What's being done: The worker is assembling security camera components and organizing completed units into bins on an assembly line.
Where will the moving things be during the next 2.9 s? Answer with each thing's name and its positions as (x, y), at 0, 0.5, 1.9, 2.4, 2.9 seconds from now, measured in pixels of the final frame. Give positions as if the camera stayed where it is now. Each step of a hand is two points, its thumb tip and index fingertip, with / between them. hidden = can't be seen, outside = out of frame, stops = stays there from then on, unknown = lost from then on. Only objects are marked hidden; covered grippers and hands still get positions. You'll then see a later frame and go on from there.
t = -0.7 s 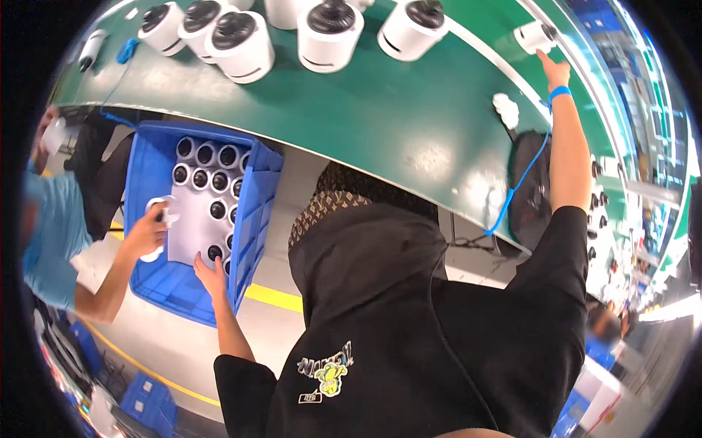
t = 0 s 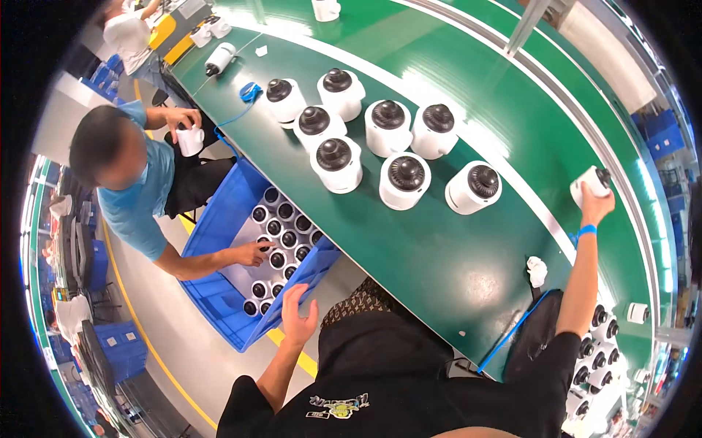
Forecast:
white dome security camera: (590, 186) (393, 313) (270, 264) (263, 275) hidden
left hand: (313, 301)/(304, 287) (397, 359)/(379, 287) (281, 271)/(263, 252) (264, 274)/(257, 265) (275, 285)/(264, 265)
right hand: (583, 181)/(601, 184) (409, 335)/(402, 334) (501, 355)/(508, 338) (623, 283)/(635, 286) (636, 269)/(635, 279)

